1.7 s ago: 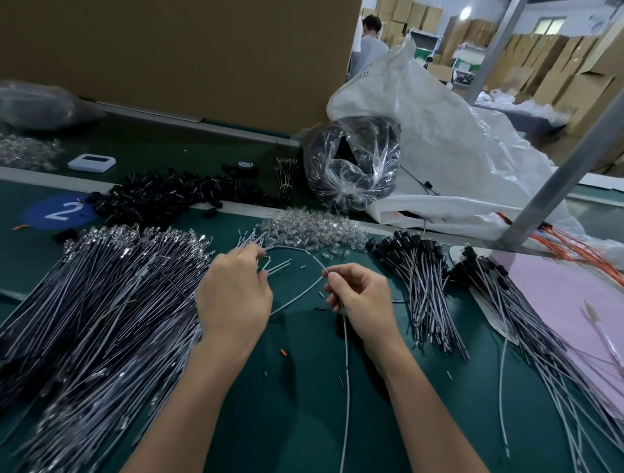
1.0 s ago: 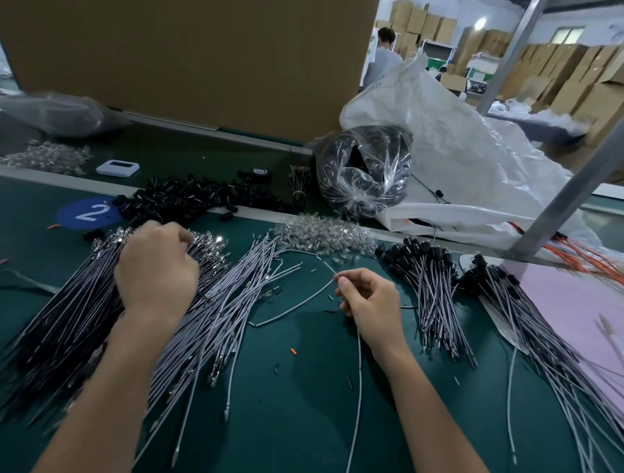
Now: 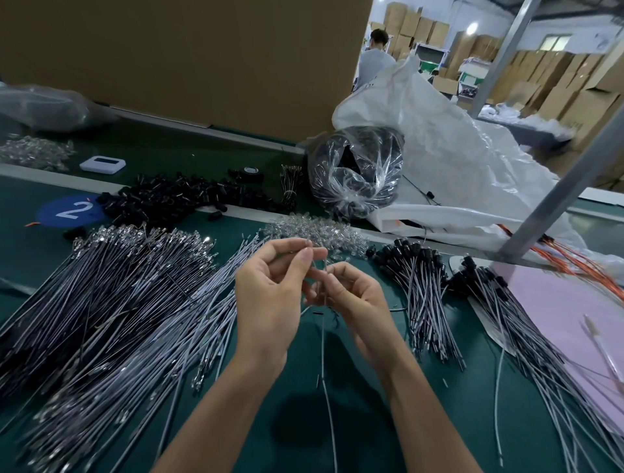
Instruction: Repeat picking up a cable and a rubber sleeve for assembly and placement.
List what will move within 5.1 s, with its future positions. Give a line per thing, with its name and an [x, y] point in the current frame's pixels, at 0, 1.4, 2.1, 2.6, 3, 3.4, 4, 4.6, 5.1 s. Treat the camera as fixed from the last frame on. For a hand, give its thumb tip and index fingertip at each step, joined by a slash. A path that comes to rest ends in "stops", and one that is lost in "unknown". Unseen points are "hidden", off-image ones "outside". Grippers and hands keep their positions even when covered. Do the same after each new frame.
long gray cable: [323, 366] [342, 352] [339, 357] [339, 363] [339, 360] [339, 359] [330, 357] [347, 358] [360, 369]
short gray cable with metal terminal: [314, 273] [303, 228] [256, 343] [271, 347] stops
thin black cable: hidden hidden hidden hidden hidden [161, 241] [290, 209] [351, 300] [347, 280]
left hand: [307, 251]/[311, 247] [273, 206]/[277, 202] [273, 272]/[279, 271] [152, 271]/[133, 262] [150, 265]/[147, 270] [170, 233]/[166, 235] [290, 215]/[290, 211] [342, 262]/[342, 258] [224, 213]/[222, 212]
right hand: [324, 276]/[316, 279] [360, 259]/[354, 256] [345, 266]/[339, 267] [342, 269]/[336, 270] [342, 270]/[336, 270] [340, 271]/[334, 272] [349, 260]/[344, 264] [345, 266]/[339, 267] [346, 273]/[343, 272]

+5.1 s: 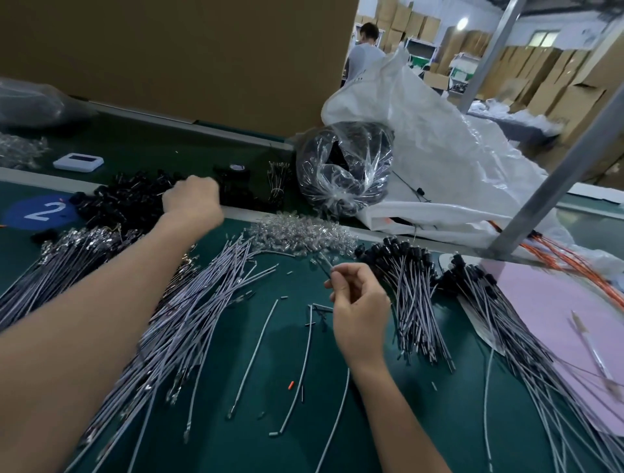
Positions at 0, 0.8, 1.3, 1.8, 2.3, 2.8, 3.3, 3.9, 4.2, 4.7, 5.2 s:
long gray cable: [348, 373] [351, 368] [356, 362] [358, 357] [359, 360] [359, 356] [359, 359] [365, 377] [366, 384] [363, 308] [338, 280]
thin black cable: [334, 281] [333, 276] [345, 275] [353, 272] [349, 275] [348, 282] [337, 277] [338, 275] [333, 273] [314, 278] [314, 276]
black rubber sleeve: hidden [274, 212] [297, 261] [306, 260] [310, 263] [312, 265] [303, 260] [308, 265] [312, 268] [322, 279] [324, 278]
left hand: [208, 212]/[205, 211] [278, 220]/[284, 211] [301, 268]/[300, 254] [306, 268]/[308, 253] [312, 271]/[313, 254] [314, 273]/[313, 257] [305, 269]/[305, 251] [309, 274]/[310, 254] [314, 277]/[315, 258] [322, 285]/[323, 270] [318, 271]/[320, 260]
right hand: [334, 273]/[330, 272] [334, 272]/[329, 272] [340, 268]/[337, 269] [355, 263]/[353, 261] [349, 266]/[347, 266] [349, 267]/[346, 268] [340, 275]/[335, 277] [341, 274]/[339, 272] [336, 274]/[333, 273] [333, 281]/[332, 271] [324, 286]/[326, 270]

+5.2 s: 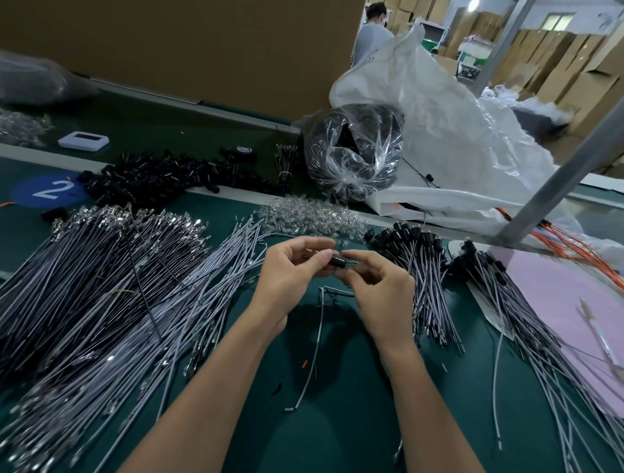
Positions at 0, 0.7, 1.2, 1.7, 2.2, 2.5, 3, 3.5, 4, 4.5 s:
long gray cable: [351, 263] [304, 227] [307, 214] [409, 357] [353, 355] [341, 349] [341, 351] [342, 351] [339, 351] [335, 351]
thin black cable: [327, 259] [309, 237] [312, 225] [319, 269] [325, 312] [325, 306] [337, 308] [339, 309] [332, 302] [340, 307]
black rubber sleeve: [337, 261] [357, 249] [384, 242] [441, 244] [342, 254] [331, 240] [340, 250] [331, 254] stops
left hand: [331, 254]/[333, 244] [252, 211]/[252, 213] [225, 208]/[227, 210] [232, 196]/[269, 208] [352, 267]/[350, 256] [340, 249]/[338, 242] [340, 249]/[341, 240] [330, 237]/[331, 231] [317, 235]/[327, 232] [322, 233]/[325, 229]
right hand: [336, 270]/[339, 253] [359, 250]/[361, 247] [398, 240]/[391, 236] [439, 240]/[424, 237] [339, 271]/[342, 245] [323, 270]/[320, 269] [331, 264]/[325, 270] [329, 267]/[323, 270] [330, 269]/[321, 262] [331, 268]/[327, 262]

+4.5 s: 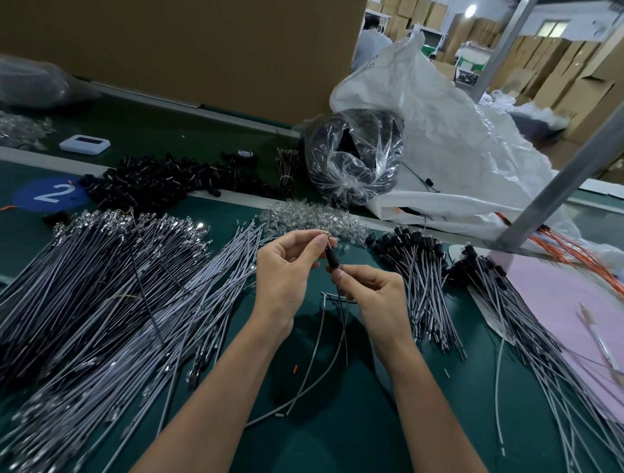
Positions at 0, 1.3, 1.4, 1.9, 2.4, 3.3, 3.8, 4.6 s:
long gray cable: [337, 356] [342, 348] [342, 348] [344, 351] [345, 351] [347, 346] [344, 348] [326, 365]
thin black cable: [342, 312] [340, 313] [340, 313] [334, 319] [346, 323] [355, 318] [348, 318] hidden
black rubber sleeve: [331, 257] [333, 260] [333, 260] [333, 262] [333, 262] [345, 255] [341, 240] [314, 254]
left hand: [324, 237]/[327, 233] [328, 241]/[331, 236] [330, 241]/[332, 236] [332, 245]/[336, 244] [330, 247]/[334, 251] [343, 250]/[346, 239] [348, 253]/[350, 245] [313, 248]/[311, 246]
right hand: [333, 272]/[329, 266] [329, 275]/[330, 278] [328, 276]/[329, 278] [326, 274]/[325, 275] [330, 272]/[328, 267] [337, 267]/[338, 267] [332, 271]/[331, 274] [352, 258]/[340, 241]

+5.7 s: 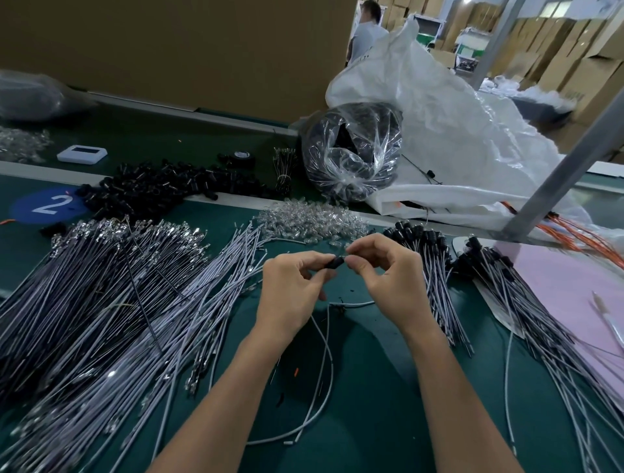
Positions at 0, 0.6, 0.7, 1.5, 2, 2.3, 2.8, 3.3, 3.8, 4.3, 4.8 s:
bent gray cable: [328, 336] [328, 336] [328, 336] [328, 336] [328, 336] [328, 336] [328, 336] [330, 344] [317, 334] [302, 344] [302, 344]
black rubber sleeve: [334, 262] [347, 256] [349, 259] [351, 259] hidden hidden hidden hidden hidden hidden hidden
left hand: [331, 273]/[337, 258] [347, 264]/[344, 252] [349, 266]/[349, 256] [351, 265]/[353, 255] [293, 217]/[327, 232] [298, 218]/[332, 239] [285, 222]/[320, 243] [281, 221]/[315, 243] [319, 254]/[320, 247] [218, 288]/[190, 299] [197, 305]/[184, 307]
right hand: [347, 258]/[345, 253] [356, 251]/[349, 245] stops

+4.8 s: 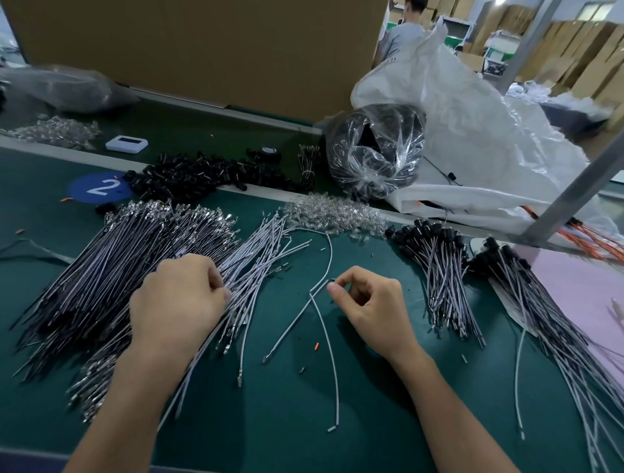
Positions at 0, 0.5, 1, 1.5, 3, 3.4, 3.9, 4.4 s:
short gray cable with metal terminal: [296, 321] [300, 311] [308, 273] [339, 312] [362, 327] [366, 329] [378, 326] [369, 310]
thin black cable: hidden hidden hidden hidden [267, 241] [361, 281] [372, 287] [362, 277]
left hand: [229, 282]/[218, 282] [283, 298]/[283, 300] [300, 290]/[306, 287] [323, 358]/[327, 345] [291, 241]/[291, 238] [346, 326]/[377, 315] [360, 330]/[389, 324] [355, 313]/[381, 303]
right hand: [329, 283]/[334, 293] [328, 287]/[329, 283] [324, 276]/[322, 281] [353, 265]/[341, 264] [364, 258]/[361, 263] [363, 255]/[357, 264] [366, 255]/[362, 263] [361, 264]/[353, 264]

